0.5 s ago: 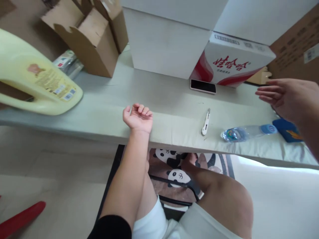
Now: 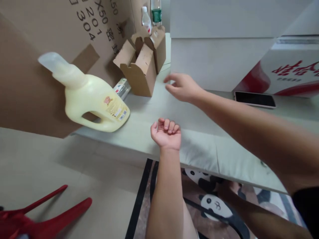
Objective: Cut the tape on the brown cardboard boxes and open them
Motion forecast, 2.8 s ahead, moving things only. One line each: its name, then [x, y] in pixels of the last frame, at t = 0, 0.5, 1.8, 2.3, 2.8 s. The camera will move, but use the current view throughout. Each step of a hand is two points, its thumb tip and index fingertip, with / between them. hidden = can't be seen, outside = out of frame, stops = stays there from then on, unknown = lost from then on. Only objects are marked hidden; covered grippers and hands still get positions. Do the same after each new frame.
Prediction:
brown cardboard box with taped seam: [139, 70] [146, 83] [203, 131] [240, 107] [215, 137]
left hand: [157, 121]/[162, 123] [135, 130]/[146, 127] [202, 119]/[208, 113] [224, 126]/[223, 137] [225, 126]/[218, 112]
right hand: [167, 87]/[163, 85] [163, 93]/[158, 91] [307, 160]/[297, 141] outside/[318, 150] [312, 162]/[284, 152]

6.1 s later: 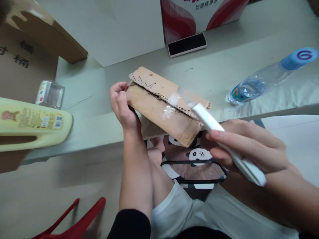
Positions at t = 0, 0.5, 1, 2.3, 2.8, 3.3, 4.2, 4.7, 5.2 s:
brown cardboard box with taped seam: [167, 106] [157, 122] [154, 112] [181, 86] [162, 99] [156, 103] [189, 106] [188, 108] [158, 73]
white utility knife: [222, 136] [208, 98] [200, 95] stops
left hand: [121, 91]/[126, 89] [95, 97]/[116, 110] [94, 100]/[115, 103] [126, 90]/[137, 95] [110, 92]/[126, 92] unknown
right hand: [207, 146]/[203, 137] [207, 109]/[203, 91] [196, 120]/[188, 99] [219, 94]/[219, 83] [220, 92]/[224, 80] [203, 104]/[203, 105] [217, 96]/[220, 92] [212, 96]/[218, 86] [221, 89]/[221, 94]

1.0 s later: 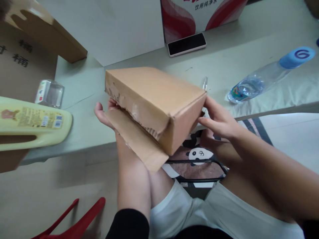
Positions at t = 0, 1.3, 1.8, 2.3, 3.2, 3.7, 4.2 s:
brown cardboard box with taped seam: [154, 112] [181, 86] [162, 99] [156, 103] [188, 106] [188, 107] [158, 73]
left hand: [95, 99]/[115, 102] [126, 89]/[137, 94] [110, 91]/[126, 92] unknown
right hand: [196, 119]/[188, 98] [218, 93]/[218, 82] [219, 91]/[223, 79] [202, 103]/[202, 104] [216, 95]/[219, 91] [211, 95]/[217, 85] [220, 87]/[220, 93]

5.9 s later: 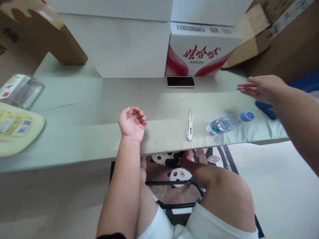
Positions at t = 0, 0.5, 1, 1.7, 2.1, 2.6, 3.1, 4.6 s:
brown cardboard box with two tape strips: [56, 37] [56, 37] [56, 37] [90, 97] [142, 142] [159, 132] [178, 132] [170, 130]
left hand: [130, 108]/[136, 111] [104, 119]/[106, 121] [83, 131]/[86, 129] [44, 148]/[46, 146] [83, 119]/[92, 112] [118, 121]/[129, 119] [155, 124]/[149, 117] [146, 125]/[151, 117]
right hand: [246, 80]/[247, 80] [191, 72]/[187, 69] [60, 59]/[55, 55] [103, 102]/[100, 105] [182, 158]/[181, 150] [211, 148]/[208, 126] [212, 141]/[232, 116] [220, 142]/[209, 120]

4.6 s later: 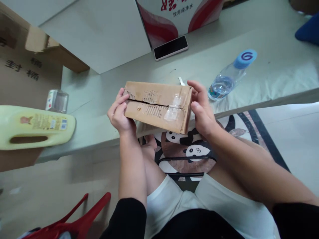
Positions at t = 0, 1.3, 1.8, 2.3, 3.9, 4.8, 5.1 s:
brown cardboard box with two tape strips: [157, 106] [126, 81] [163, 87] [150, 91] [155, 110] stops
white utility knife: [181, 82] [181, 82] [181, 82] [181, 82] [184, 93] [154, 91] [163, 91]
left hand: [125, 105]/[127, 97] [127, 94]/[141, 90] unknown
right hand: [190, 106]/[184, 84] [171, 123]/[161, 100] [184, 120]/[180, 90] [176, 120]/[170, 102] [185, 105]/[184, 96] [166, 86]/[159, 84] [161, 88]/[161, 87]

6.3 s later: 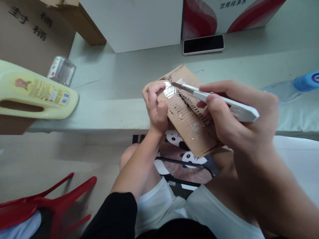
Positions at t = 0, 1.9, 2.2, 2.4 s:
white utility knife: [217, 102] [315, 55] [214, 93] [222, 92]
right hand: [208, 97]/[196, 96] outside/[299, 51] [203, 108]/[205, 97] [202, 113]/[191, 113]

